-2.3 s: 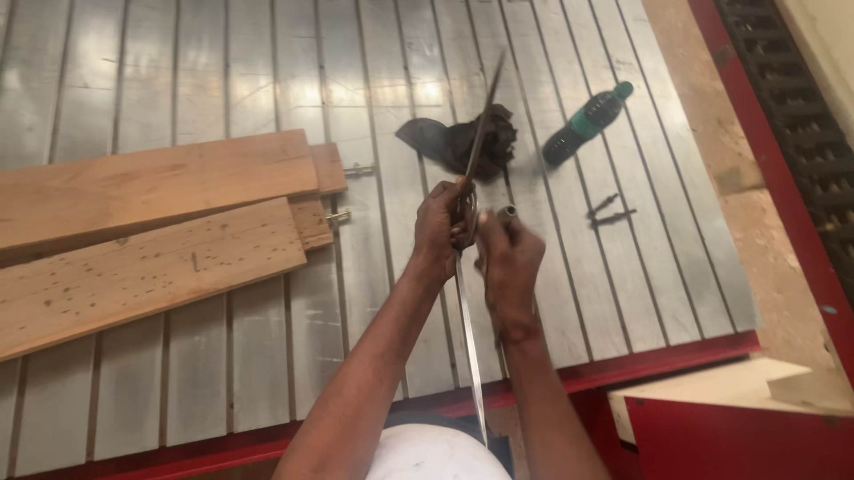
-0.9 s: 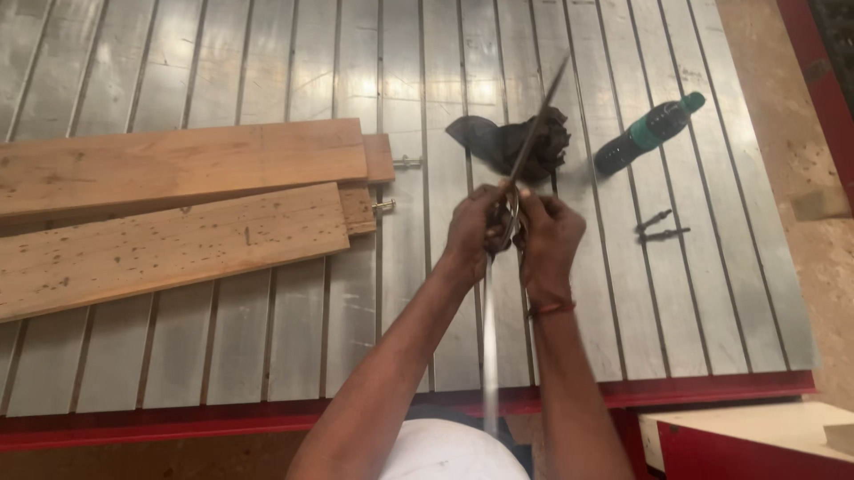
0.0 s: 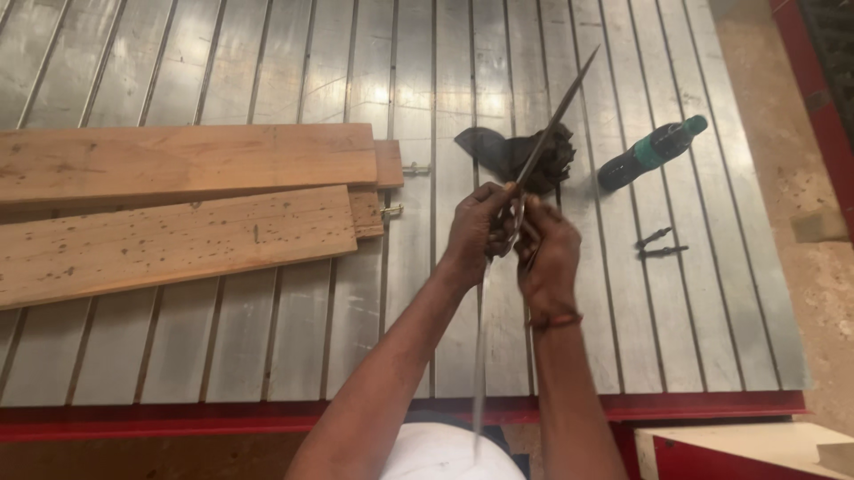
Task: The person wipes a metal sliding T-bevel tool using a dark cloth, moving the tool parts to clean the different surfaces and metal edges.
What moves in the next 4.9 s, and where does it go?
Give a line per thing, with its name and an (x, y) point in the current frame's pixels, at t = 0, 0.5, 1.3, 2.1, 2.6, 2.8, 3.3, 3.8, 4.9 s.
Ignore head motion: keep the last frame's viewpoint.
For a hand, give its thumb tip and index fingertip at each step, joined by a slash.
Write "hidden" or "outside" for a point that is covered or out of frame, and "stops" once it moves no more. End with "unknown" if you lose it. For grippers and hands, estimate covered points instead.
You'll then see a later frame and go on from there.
long two-bladed metal tool: (507, 213) (503, 211) (501, 209) (486, 210) (478, 206) (467, 205) (470, 201) (473, 206) (476, 206)
reddish-brown sharpening stone: hidden (517, 247) (518, 230) (503, 253) (493, 221) (487, 241) (485, 241) (493, 239) (492, 224)
left hand: (504, 176)/(505, 193) (505, 176)/(502, 194) (499, 176)/(504, 190) (486, 169)/(494, 182) (472, 163)/(477, 180) (461, 154)/(466, 168) (466, 159)/(470, 176) stops
right hand: (530, 201)/(521, 203) (529, 201)/(519, 203) (533, 203)/(520, 201) (512, 201)/(500, 210) (501, 176)/(490, 183) (486, 199)/(475, 208) (492, 201)/(481, 209) (497, 196)/(484, 203) (499, 179)/(485, 186)

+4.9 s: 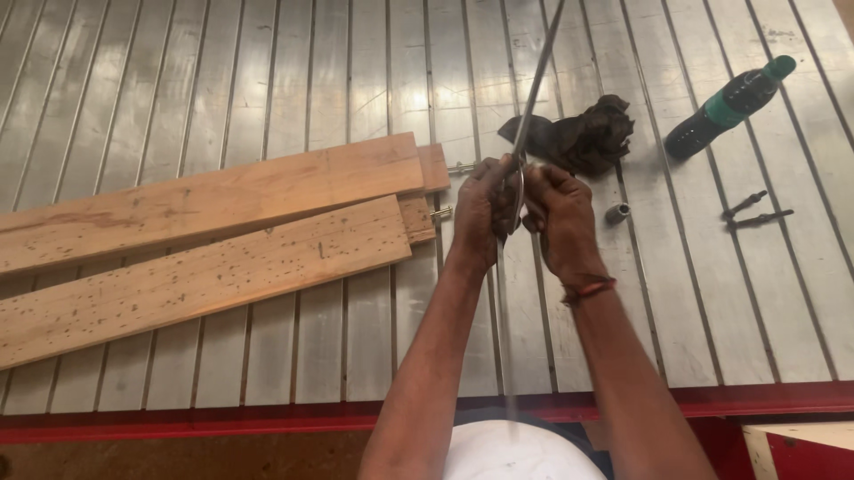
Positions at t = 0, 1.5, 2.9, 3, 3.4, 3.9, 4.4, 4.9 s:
long two-bladed metal tool: (512, 197) (515, 213) (516, 212) (516, 214) (519, 225) (516, 219) (512, 215) (524, 221)
reddish-brown sharpening stone: (532, 213) (542, 234) (555, 212) (546, 237) (556, 226) (549, 241) (548, 238) (556, 217)
left hand: (500, 150)/(508, 169) (507, 166)/(528, 176) (510, 175)/(523, 190) (508, 176)/(520, 190) (512, 180)/(525, 195) (511, 178)/(521, 193) (510, 175)/(517, 194) (522, 185)/(528, 201)
right hand: (534, 166)/(519, 175) (527, 223)/(535, 235) (538, 204)/(540, 221) (534, 214)/(536, 232) (535, 217)/(540, 235) (537, 219)/(538, 239) (532, 223)/(536, 239) (544, 204)/(545, 215)

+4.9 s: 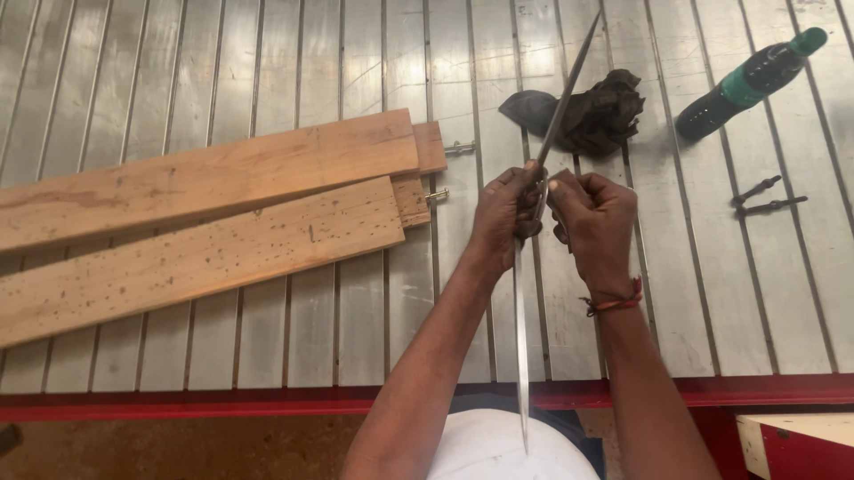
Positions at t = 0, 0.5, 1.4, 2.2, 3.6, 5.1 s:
long two-bladed metal tool: (531, 203) (516, 192) (508, 199) (498, 182) (521, 185) (499, 202)
dark cloth: (584, 115) (584, 115) (584, 115) (604, 88) (576, 153) (539, 190)
reddish-brown sharpening stone: (566, 197) (540, 234) (584, 237) (554, 277) (554, 277) hidden
left hand: (530, 165)/(536, 182) (517, 152)/(519, 173) (504, 159)/(518, 175) (494, 146)/(499, 164) (524, 146)/(534, 126) (513, 136)/(522, 137)
right hand: (553, 185)/(554, 197) (538, 198)/(536, 216) (593, 220)/(588, 219) (577, 108)/(641, 63) (541, 167)/(534, 152) (515, 226)/(508, 202)

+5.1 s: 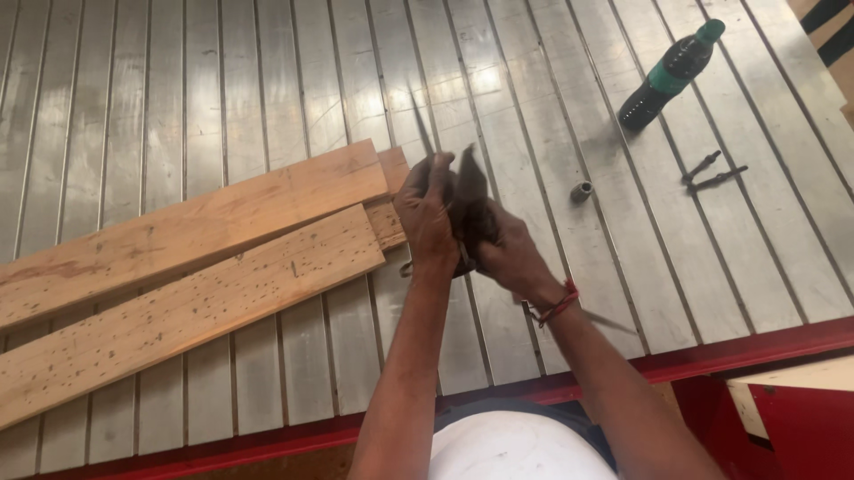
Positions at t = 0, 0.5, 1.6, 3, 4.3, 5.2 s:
long two-bladed metal tool: (447, 220) (460, 224) (464, 217) (498, 153) (520, 145) (410, 176)
dark cloth: (470, 207) (494, 245) (487, 198) (527, 112) (542, 129) (634, 98)
left hand: (448, 157)/(458, 156) (447, 163)/(455, 165) (461, 165)/(469, 177) (475, 151)/(495, 151) (517, 160)/(504, 160) (414, 163)/(415, 182)
right hand: (468, 240)/(460, 217) (504, 272)/(500, 249) (483, 219)/(485, 206) (521, 124)/(503, 134) (591, 96)/(555, 100) (687, 59)/(651, 68)

